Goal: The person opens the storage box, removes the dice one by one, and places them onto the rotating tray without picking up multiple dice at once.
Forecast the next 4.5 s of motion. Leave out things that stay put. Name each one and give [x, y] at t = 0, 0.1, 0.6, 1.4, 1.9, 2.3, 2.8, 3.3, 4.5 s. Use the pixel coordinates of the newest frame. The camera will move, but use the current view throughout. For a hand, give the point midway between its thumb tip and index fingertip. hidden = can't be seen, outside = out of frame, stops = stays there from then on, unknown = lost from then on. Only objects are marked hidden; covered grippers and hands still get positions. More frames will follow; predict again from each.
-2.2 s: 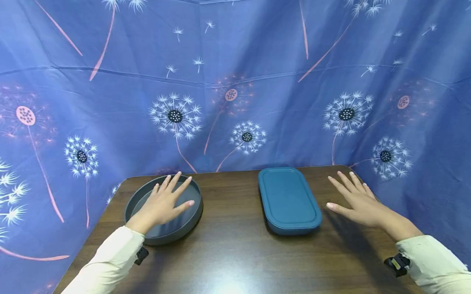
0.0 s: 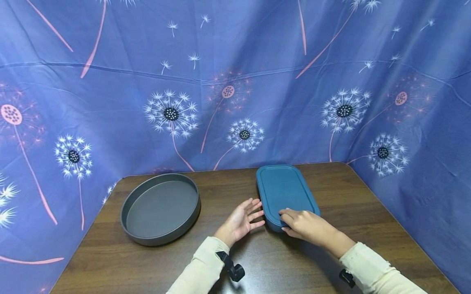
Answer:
teal box lid: [287, 195] [287, 195] [287, 195] [288, 193] [289, 192] [291, 189] [292, 183] [293, 170] [347, 191]
left hand: [260, 202] [261, 203] [267, 212] [272, 211] stops
right hand: [288, 227] [288, 227] [289, 225] [291, 223] [291, 216] [298, 210] [303, 199] [319, 183] [383, 213]

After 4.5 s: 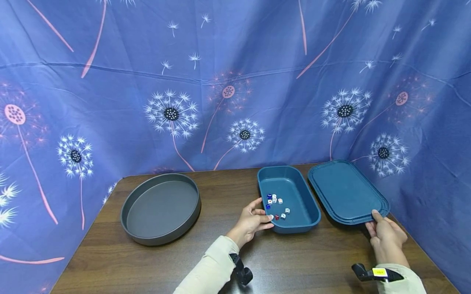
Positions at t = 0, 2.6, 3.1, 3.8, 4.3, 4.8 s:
teal box lid: [347, 191] hidden [337, 196] stops
left hand: [272, 211] [272, 210] [271, 210] [188, 177] [120, 185] [123, 208]

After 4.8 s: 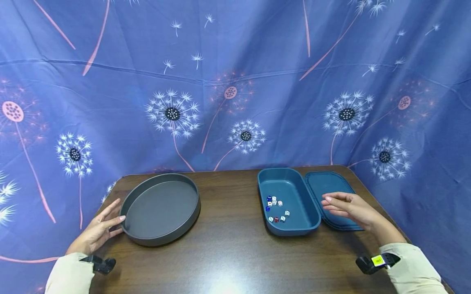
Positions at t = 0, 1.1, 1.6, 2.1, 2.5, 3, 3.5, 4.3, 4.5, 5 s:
white die: [287, 213] [287, 213] [287, 213] [287, 213] [287, 212] [287, 213] [287, 209] [259, 180] [240, 180] [203, 192]
right hand: [333, 199] [309, 197] [293, 210] [292, 216] [292, 217] [293, 217] [293, 214] [263, 183] [244, 183] [205, 193]

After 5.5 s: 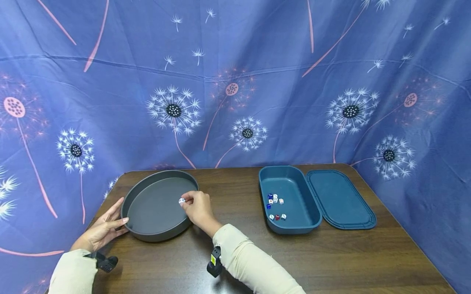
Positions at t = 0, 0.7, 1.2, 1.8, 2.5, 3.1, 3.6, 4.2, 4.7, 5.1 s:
white die: [182, 201] [180, 207] [180, 208] [184, 215] stops
right hand: [183, 202] [182, 209] [181, 207] [200, 192] [261, 186] [285, 206] [288, 216] [289, 221] stops

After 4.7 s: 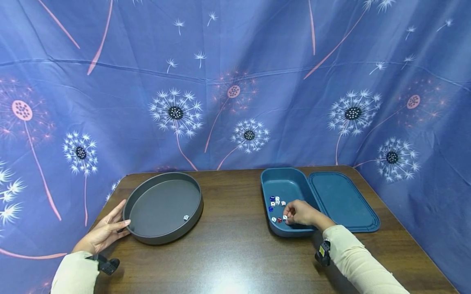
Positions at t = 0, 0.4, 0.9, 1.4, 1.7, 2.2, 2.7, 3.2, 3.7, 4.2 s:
white die: [285, 217] [285, 217] [284, 208] [258, 192] [233, 188] [201, 194] [189, 202] [188, 205] [188, 204] hidden
right hand: [291, 223] [292, 223] [292, 212] [264, 197] [237, 192] [204, 198] [192, 206] [191, 208] [191, 207] [192, 203]

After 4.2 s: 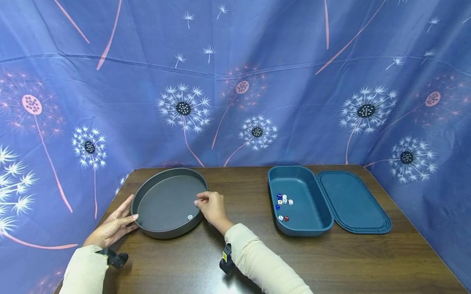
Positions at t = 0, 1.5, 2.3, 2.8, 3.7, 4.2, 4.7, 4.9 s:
red die: [286, 219] [286, 219] [287, 218] [287, 218] [287, 213] [269, 193] [234, 189] [224, 192]
right hand: [199, 200] [292, 202] [292, 222] [292, 223] [293, 217] [273, 199] [238, 194] [227, 196]

